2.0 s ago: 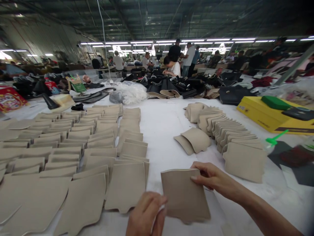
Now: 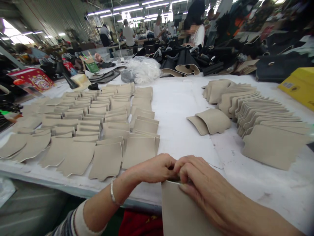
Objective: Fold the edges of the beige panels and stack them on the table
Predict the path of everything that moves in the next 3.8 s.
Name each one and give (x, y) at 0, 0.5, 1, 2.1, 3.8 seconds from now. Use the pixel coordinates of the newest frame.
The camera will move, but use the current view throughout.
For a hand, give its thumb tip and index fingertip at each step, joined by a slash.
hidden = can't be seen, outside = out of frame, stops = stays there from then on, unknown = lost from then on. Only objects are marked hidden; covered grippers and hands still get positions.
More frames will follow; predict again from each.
beige tabbed panel: (181, 211) (178, 228) (180, 229) outside (182, 229)
left hand: (179, 179)/(174, 185) (169, 217)/(172, 208) (166, 211)/(174, 214) (187, 217)/(188, 229) (175, 221)/(176, 222)
right hand: (185, 184)/(184, 193) (190, 208)/(188, 214) (189, 202)/(190, 214) (197, 214)/(197, 220) (190, 217)/(186, 227)

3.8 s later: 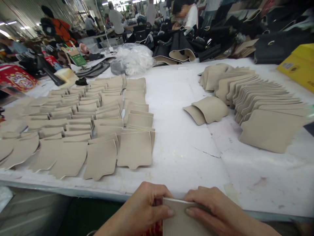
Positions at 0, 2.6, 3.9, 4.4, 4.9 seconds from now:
beige tabbed panel: (181, 220) (204, 107) outside (291, 141) (291, 141)
small stack of beige panels: (207, 110) (194, 106) hidden hidden hidden
left hand: (173, 214)/(175, 214) (202, 104)/(195, 104) (262, 156)/(262, 128) unknown
right hand: (188, 208)/(185, 218) (204, 101)/(212, 99) (296, 143)/outside unknown

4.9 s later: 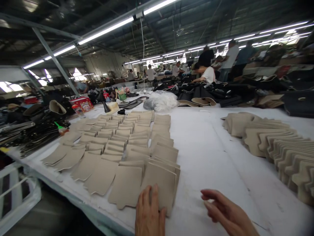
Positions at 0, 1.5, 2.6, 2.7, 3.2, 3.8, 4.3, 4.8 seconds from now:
beige tabbed panel: (158, 187) outside outside outside outside outside outside outside
left hand: (156, 205)/(155, 185) (196, 234)/outside (190, 224)/(192, 233) (187, 216)/(191, 224) outside outside outside outside
right hand: (207, 200)/(201, 193) outside/(204, 231) outside outside outside outside outside outside

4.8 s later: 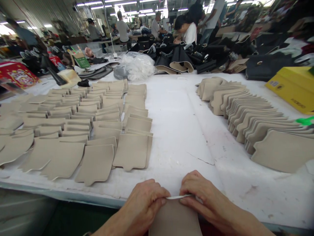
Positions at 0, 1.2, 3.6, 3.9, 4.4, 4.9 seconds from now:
beige tabbed panel: (175, 218) (184, 224) (176, 128) stops
beige tabbed panel: (130, 151) (130, 151) (166, 180) (167, 196) (169, 209) (166, 220)
left hand: (164, 198)/(172, 207) (183, 202)/(178, 213) (167, 194)/(169, 187) (162, 171)/(166, 175) (166, 187)/(165, 190) (165, 194)/(166, 198)
right hand: (180, 197)/(183, 203) (185, 199)/(188, 206) (171, 167)/(172, 170) (174, 176)/(177, 179) (176, 188)/(168, 187) (172, 192)/(169, 197)

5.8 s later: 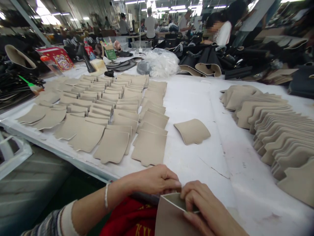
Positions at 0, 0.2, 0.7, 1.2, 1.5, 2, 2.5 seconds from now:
beige tabbed panel: (174, 218) (175, 218) (176, 221) (180, 220) (186, 223) (188, 227) (192, 232)
left hand: (181, 185)/(176, 197) (172, 205)/(173, 200) (167, 196)/(167, 210) (177, 202)/(170, 209) (178, 203)/(180, 215) (176, 202)/(185, 214) (186, 208)/(184, 216)
right hand: (190, 203)/(194, 214) (188, 200)/(190, 210) (185, 196)/(185, 206) (186, 198)/(186, 207) (192, 205)/(193, 207) (195, 209)/(199, 212) (195, 209)/(199, 213)

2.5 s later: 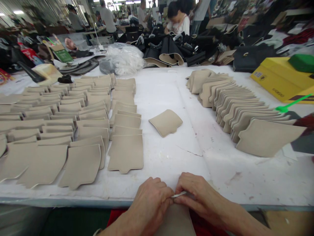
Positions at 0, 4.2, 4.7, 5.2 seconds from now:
beige tabbed panel: (177, 220) (168, 116) stops
beige tabbed panel: (126, 153) hidden hidden (151, 190)

